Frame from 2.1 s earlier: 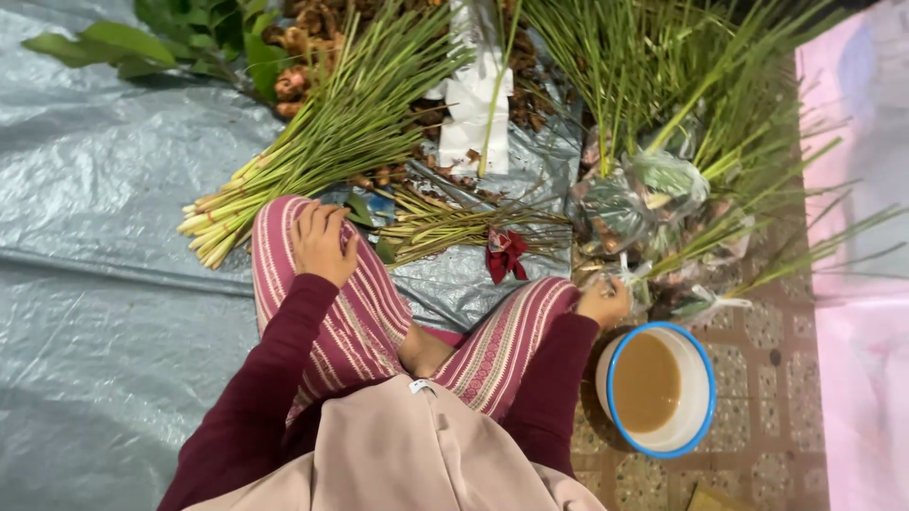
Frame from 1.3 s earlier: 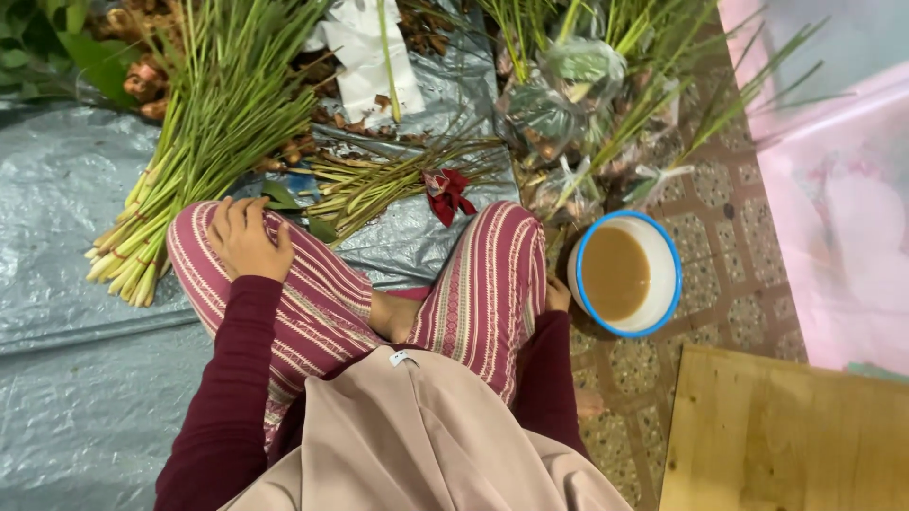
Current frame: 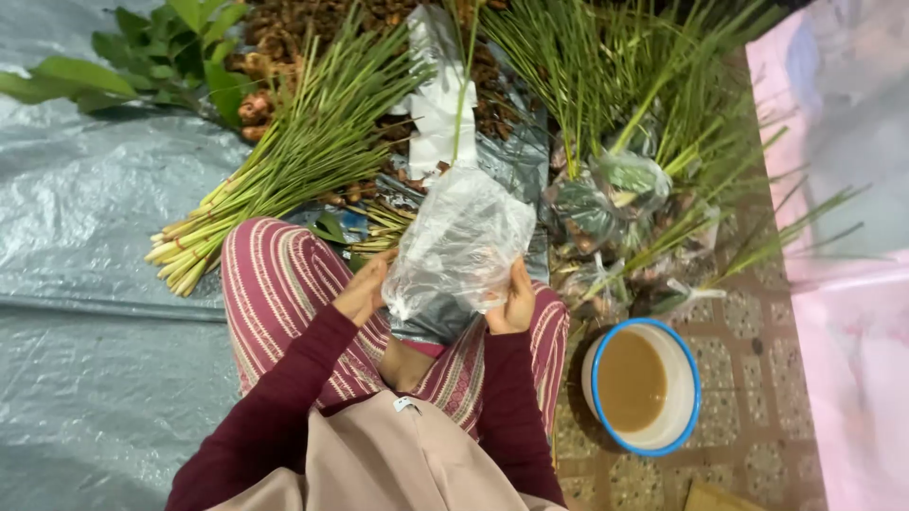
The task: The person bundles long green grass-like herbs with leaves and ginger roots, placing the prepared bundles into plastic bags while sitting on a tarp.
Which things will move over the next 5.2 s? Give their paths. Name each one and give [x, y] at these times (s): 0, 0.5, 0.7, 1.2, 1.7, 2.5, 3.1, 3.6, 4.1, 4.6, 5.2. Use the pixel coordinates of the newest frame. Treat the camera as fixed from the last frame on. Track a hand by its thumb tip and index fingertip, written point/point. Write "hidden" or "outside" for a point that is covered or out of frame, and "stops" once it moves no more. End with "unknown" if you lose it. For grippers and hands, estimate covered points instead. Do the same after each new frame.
clear plastic bag: [457, 248] [454, 256] [452, 265] [446, 274] [424, 291] [454, 292] [416, 297] [401, 288] [391, 290] [396, 284] [410, 286]
ginger root piece: hidden hidden hidden hidden hidden hidden hidden hidden [356, 186] [367, 184] [412, 197]
left hand: [384, 263]/[398, 249] [426, 300]/[424, 252] [411, 306]/[416, 281] [414, 283]/[406, 283] [420, 291]/[433, 272] [459, 380]/[465, 372] [410, 298]/[411, 276] [390, 275]/[386, 275] [378, 267]/[378, 263] stops
right hand: [518, 259]/[512, 241] [509, 266]/[504, 269] [505, 265]/[502, 272] [488, 263]/[496, 259] [436, 290]/[421, 291] [428, 321]/[428, 301] [402, 336]/[399, 314] [376, 213]/[380, 197] [367, 192]/[376, 184] [383, 176]/[391, 164] [437, 219]/[446, 196]

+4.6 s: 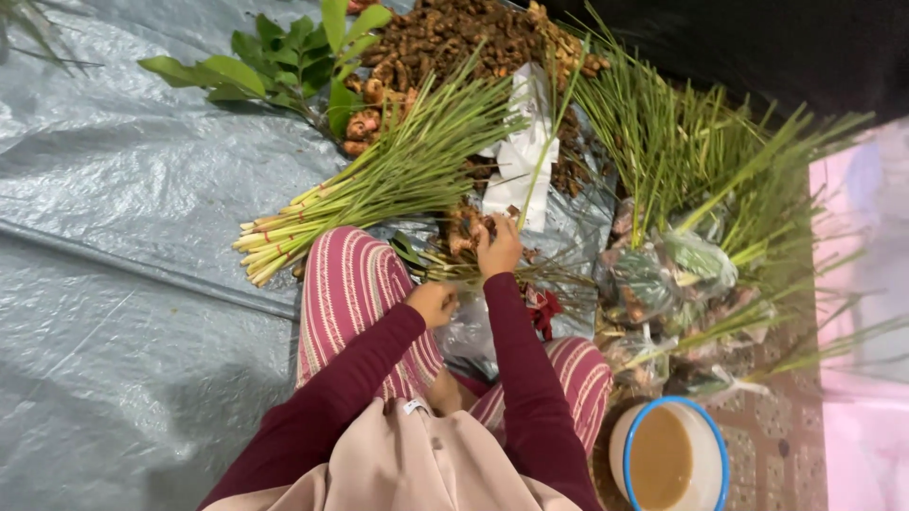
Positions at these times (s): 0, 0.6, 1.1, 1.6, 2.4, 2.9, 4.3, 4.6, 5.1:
clear plastic bag: [466, 326] [478, 331] [481, 328] [484, 331] [508, 306] [477, 345] [519, 363] [508, 347] [519, 361]
ginger root piece: [466, 230] [496, 247] [494, 245] [530, 236] [536, 331] [480, 348] hidden [488, 342] hidden
left hand: [455, 305]/[452, 303] [453, 311]/[451, 306] [456, 311]/[454, 307] [452, 313]/[450, 308] [521, 357]/[522, 330] [523, 401]/[526, 377] [509, 374]/[511, 358] [544, 391]/[549, 370] [544, 403]/[548, 390]
right hand: [482, 226]/[493, 216] [516, 272]/[528, 252] [493, 268]/[509, 246] [555, 244]/[547, 248] [540, 345]/[536, 347] [482, 366]/[483, 364] [533, 363]/[536, 354] [525, 379]/[531, 364] [506, 364]/[508, 354]

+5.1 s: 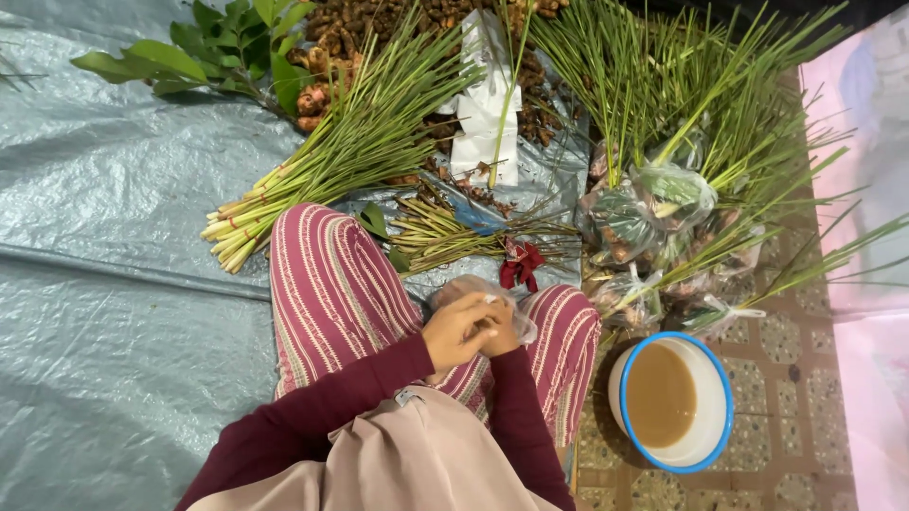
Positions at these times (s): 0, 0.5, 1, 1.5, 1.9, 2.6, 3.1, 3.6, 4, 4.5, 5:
clear plastic bag: [480, 301] [489, 295] [481, 303] [437, 323] [436, 296] [446, 317] [451, 307] [482, 295] [498, 298] stops
small bunch of dark green leaves: [374, 221] [374, 221] [374, 221] [374, 221] [415, 198] [412, 283] [441, 291] [483, 304] [488, 301] [490, 308] [485, 297]
left hand: [501, 334]/[505, 322] [490, 319]/[490, 300] [501, 340]/[501, 326] [433, 330]/[433, 319] [439, 316]/[438, 308] [437, 300]/[437, 274] [436, 307]/[442, 267] [476, 315]/[488, 299] [477, 301]/[483, 291] [491, 304]/[499, 295] [473, 290]/[477, 281]
right hand: [474, 309]/[475, 299] [456, 311]/[461, 291] [453, 317]/[448, 308] [393, 250]/[392, 217] [433, 219]/[432, 212] [432, 284]/[431, 275] [444, 293]/[457, 293] [497, 300]/[498, 295] [491, 312]/[495, 292] [496, 299]/[506, 294] [487, 303]/[495, 288]

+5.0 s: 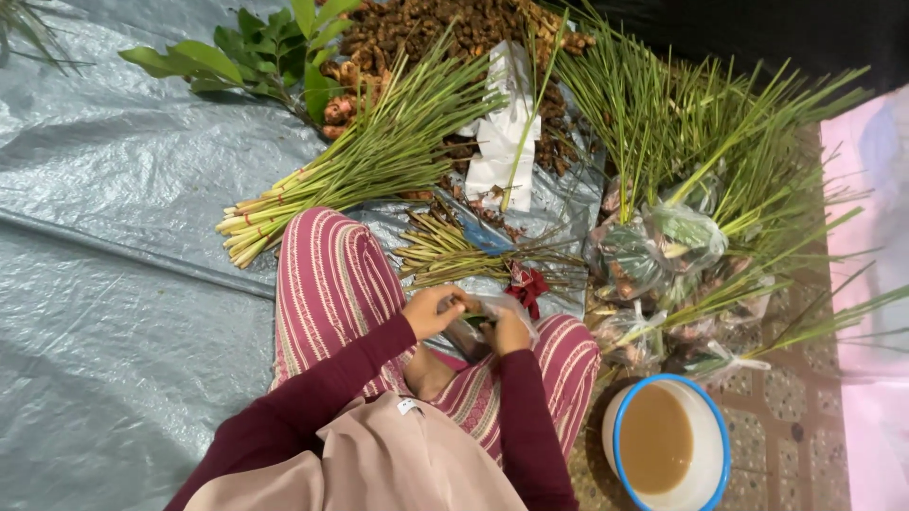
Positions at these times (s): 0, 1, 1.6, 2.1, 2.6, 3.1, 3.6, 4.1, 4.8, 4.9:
clear plastic bag: [486, 321] [472, 316] [466, 308] [439, 290] [433, 282] [440, 290] [446, 304] [450, 315] [447, 308] [454, 305]
ginger root piece: hidden [462, 332] [434, 310] [409, 290] [406, 275] [413, 285] [420, 295] [436, 309] [440, 300] hidden
small bunch of dark green leaves: [476, 319] [475, 308] [467, 298] [439, 279] [442, 272] [456, 281] [463, 290] [452, 297] stops
small lemongrass bundle: hidden hidden hidden hidden hidden [313, 176] [318, 164] [542, 233] [471, 244] [460, 243]
left hand: [462, 311]/[467, 302] [454, 286]/[462, 273] [438, 290]/[444, 280] [338, 240]/[346, 237] [264, 224]/[258, 220] [266, 230]/[264, 222] [243, 201]/[239, 170] [446, 271]/[467, 251] [426, 287]/[420, 284] [433, 284]/[426, 287]
right hand: [476, 325]/[487, 312] [501, 330]/[516, 299] [512, 305]/[508, 291] [423, 261]/[425, 253] [440, 283]/[435, 276] [431, 296]/[427, 292] [444, 303]/[439, 296] [490, 282]/[493, 260] [470, 280]/[478, 272] [466, 288]/[475, 288]

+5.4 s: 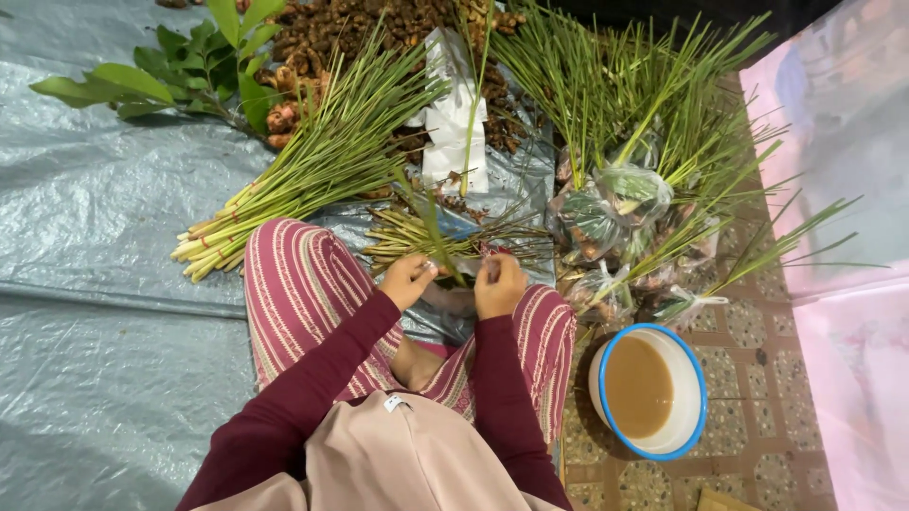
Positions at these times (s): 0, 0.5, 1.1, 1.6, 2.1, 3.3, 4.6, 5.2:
clear plastic bag: [452, 291] [446, 297] [451, 322] [457, 325] [444, 327] [444, 315] [464, 303] [466, 282]
small lemongrass bundle: [430, 230] [421, 224] [538, 311] [542, 335] [539, 339] [545, 306] [471, 209] [559, 240]
left hand: [437, 269]/[436, 268] [438, 262]/[442, 256] [474, 286]/[485, 289] [462, 320]/[464, 308] [448, 299]/[443, 293] [422, 339]/[420, 323] [469, 282]/[468, 283] [518, 324]/[520, 325]
right hand: [485, 263]/[489, 260] [469, 273]/[477, 283] [476, 279]/[475, 290] [463, 293]/[466, 293] [453, 318]/[455, 308] [484, 289]/[484, 290] [448, 307]/[486, 259] [511, 287]/[528, 277]

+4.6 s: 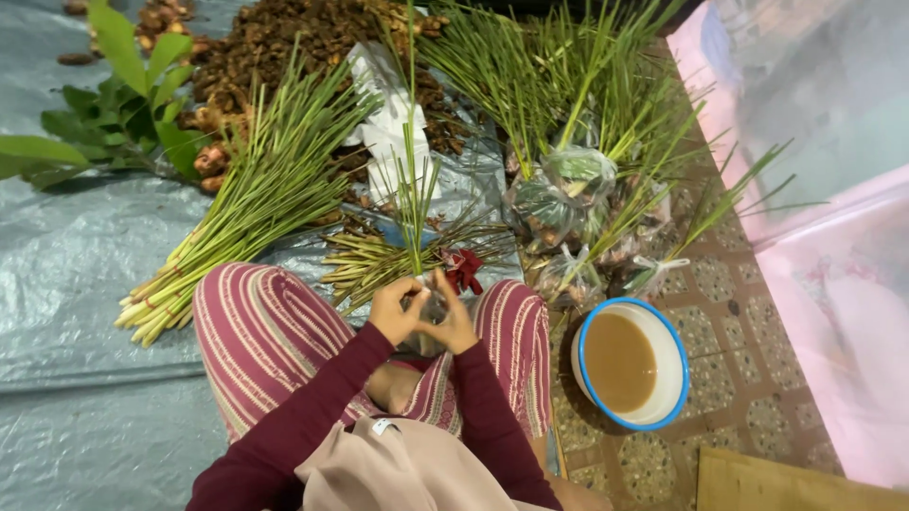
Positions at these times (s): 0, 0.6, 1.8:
clear plastic bag: [425, 315] [424, 292] [628, 251]
small lemongrass bundle: [413, 220] [508, 235] [640, 184]
left hand: [425, 293]/[424, 295] [475, 327]/[478, 329] [284, 278]/[270, 268]
right hand: [408, 322]/[439, 267] [472, 289]/[488, 276] [598, 234]/[615, 230]

